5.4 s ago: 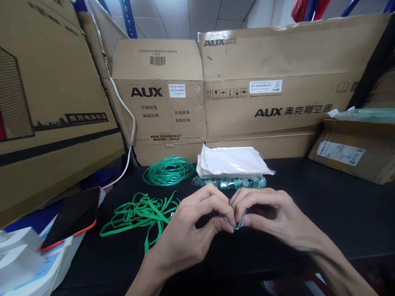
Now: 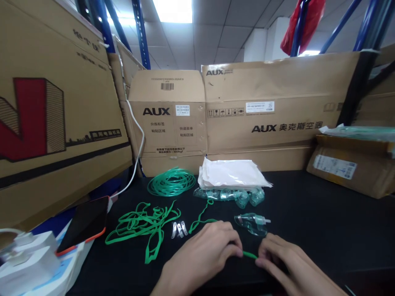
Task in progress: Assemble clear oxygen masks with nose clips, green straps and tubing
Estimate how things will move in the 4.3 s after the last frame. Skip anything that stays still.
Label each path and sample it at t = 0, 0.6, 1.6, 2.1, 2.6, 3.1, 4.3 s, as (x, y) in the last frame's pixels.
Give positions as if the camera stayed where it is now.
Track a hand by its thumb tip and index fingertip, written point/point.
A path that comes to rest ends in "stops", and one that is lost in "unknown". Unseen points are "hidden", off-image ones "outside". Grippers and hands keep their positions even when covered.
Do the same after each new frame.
clear oxygen mask: (252, 223) (248, 218) (244, 225) (239, 228) (243, 239) (245, 241) (241, 227)
green elastic strap: (244, 253) (222, 227) (219, 221) (223, 220) (234, 226) (237, 228) (233, 227)
left hand: (239, 251)/(243, 258) (235, 231)/(238, 231) (230, 221)/(233, 226) (228, 224)/(225, 223) (232, 227)/(230, 234) (237, 229)/(234, 235) (238, 234)/(240, 227)
right hand: (256, 256)/(261, 269) (247, 219)/(242, 209) (249, 216)/(244, 210) (242, 234)/(241, 225) (241, 226)/(238, 225) (239, 224)/(239, 228) (246, 228)/(243, 232)

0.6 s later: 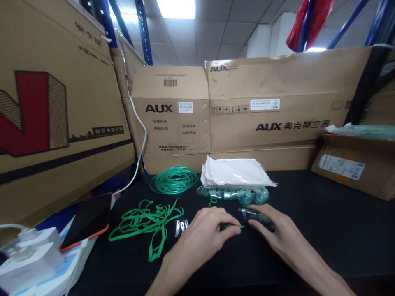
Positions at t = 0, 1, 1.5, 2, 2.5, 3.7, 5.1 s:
clear oxygen mask: (253, 216) (250, 223) (245, 227) (248, 238) (251, 239) (247, 225) (248, 221)
green elastic strap: (227, 225) (223, 219) (228, 217) (239, 224) (242, 226) (239, 225) (236, 223)
left hand: (240, 229)/(243, 229) (235, 219)/(238, 224) (232, 222)/(230, 220) (237, 226)/(235, 232) (242, 228)/(239, 233) (243, 232)/(246, 225) (243, 222)/(244, 227)
right hand: (252, 218)/(247, 207) (256, 215)/(250, 208) (248, 232)/(246, 224) (247, 225)/(243, 224) (245, 223)/(244, 227) (253, 227)/(249, 231) (253, 218)/(255, 227)

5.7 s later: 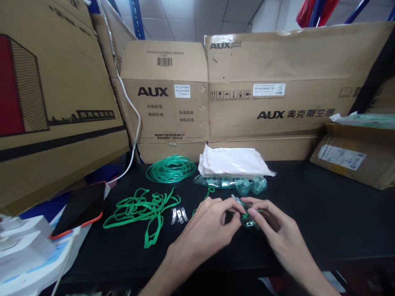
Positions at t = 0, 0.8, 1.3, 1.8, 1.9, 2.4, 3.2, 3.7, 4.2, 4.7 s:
clear oxygen mask: (244, 212) (241, 216) (245, 210) (244, 210) (245, 210) (249, 211) stops
green elastic strap: (243, 216) (239, 219) (209, 217) (225, 220) (228, 220) (228, 217) (233, 216) (225, 219) (225, 217) (226, 215)
left hand: (238, 216)/(246, 217) (227, 213)/(238, 217) (195, 188)/(204, 186) (212, 214)/(226, 207) (224, 215)/(231, 216) (227, 204)/(234, 203) (233, 206)/(237, 213) (233, 196)/(231, 199) (237, 197)/(233, 200) (238, 199)/(234, 201)
right hand: (250, 211)/(250, 217) (257, 204)/(255, 201) (243, 213)/(243, 199) (242, 214)/(241, 202) (242, 214)/(242, 202) (245, 214)/(244, 203) (248, 220)/(244, 204) (250, 216)/(247, 203) stops

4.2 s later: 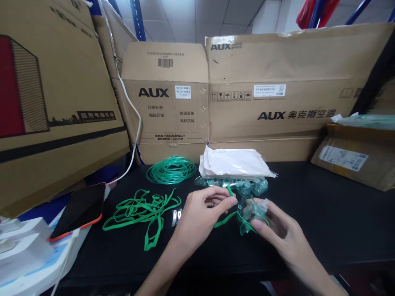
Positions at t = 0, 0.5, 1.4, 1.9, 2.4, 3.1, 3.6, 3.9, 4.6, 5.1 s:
clear oxygen mask: (254, 214) (254, 214) (249, 228) (245, 226) (243, 220) (247, 211) (243, 210) (245, 208) (240, 209) (249, 209)
green elastic strap: (226, 219) (227, 217) (239, 211) (233, 211) (231, 215) (239, 220) (242, 213) (243, 217) (251, 211) (243, 213)
left hand: (238, 199)/(234, 202) (239, 201)/(235, 203) (243, 216)/(244, 216) (239, 206)/(230, 212) (225, 205)/(235, 203) (250, 225)/(251, 219) (241, 219)/(243, 213) (244, 222)/(250, 216) (240, 220)/(242, 215) (239, 223)/(241, 215)
right hand: (251, 219)/(247, 205) (250, 219)/(247, 206) (251, 214)/(246, 216) (248, 218)/(247, 223) (246, 219)/(246, 224) (257, 220)/(251, 220) (265, 213)/(261, 214) (254, 219)/(254, 217) (278, 207)/(277, 213) (255, 213)/(250, 199)

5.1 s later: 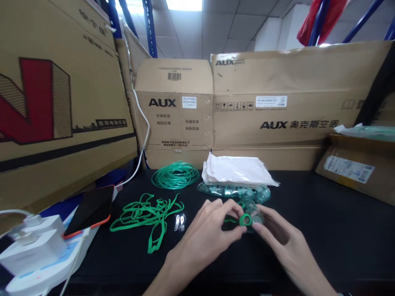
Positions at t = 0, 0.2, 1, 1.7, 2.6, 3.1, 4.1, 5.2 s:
clear oxygen mask: (251, 216) (270, 208) (256, 221) (249, 221) (251, 221) (251, 222) (266, 221) (296, 216)
coil of green tubing: (176, 174) (176, 174) (176, 174) (173, 173) (174, 160) (176, 147) (185, 103) (238, 234)
left hand: (241, 230)/(242, 222) (211, 219)/(215, 221) (206, 209)/(209, 208) (168, 164)/(164, 159) (170, 151)/(167, 148) unknown
right hand: (256, 220)/(251, 207) (271, 211)/(267, 199) (255, 228)/(250, 211) (254, 235)/(247, 209) (255, 228)/(246, 210) (254, 229)/(246, 211) (266, 226)/(258, 212) (228, 203)/(223, 205)

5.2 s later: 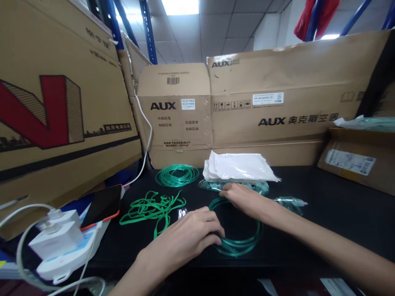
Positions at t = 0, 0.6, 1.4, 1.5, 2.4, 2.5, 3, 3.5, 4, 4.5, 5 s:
clear oxygen mask: (288, 206) (288, 206) (288, 206) (288, 206) (288, 206) (287, 205) (286, 198) (256, 226) (257, 229) (255, 237) (248, 237)
green elastic strap: (225, 210) (225, 210) (225, 210) (225, 210) (225, 210) (225, 210) (297, 228) (250, 207) (258, 209) (277, 249) (267, 231)
coil of green tubing: (236, 224) (235, 232) (233, 230) (231, 230) (228, 225) (227, 225) (226, 224) (224, 226) (223, 226) stops
left hand: (222, 242)/(223, 244) (224, 256)/(230, 259) (231, 257)/(227, 250) (231, 253)/(224, 249) (238, 250)/(232, 250) (238, 251)/(232, 249) (229, 248)/(233, 246) (229, 246)/(234, 246) (228, 242)/(231, 241) stops
right hand: (228, 198)/(223, 200) (226, 205)/(222, 199) (227, 205)/(221, 199) (228, 203)/(221, 199) (259, 210)/(252, 203) (277, 200)/(272, 186) (282, 198)/(289, 195) (261, 234)/(253, 214) (267, 241)/(255, 221) (260, 246)/(250, 227) (257, 247)/(242, 226)

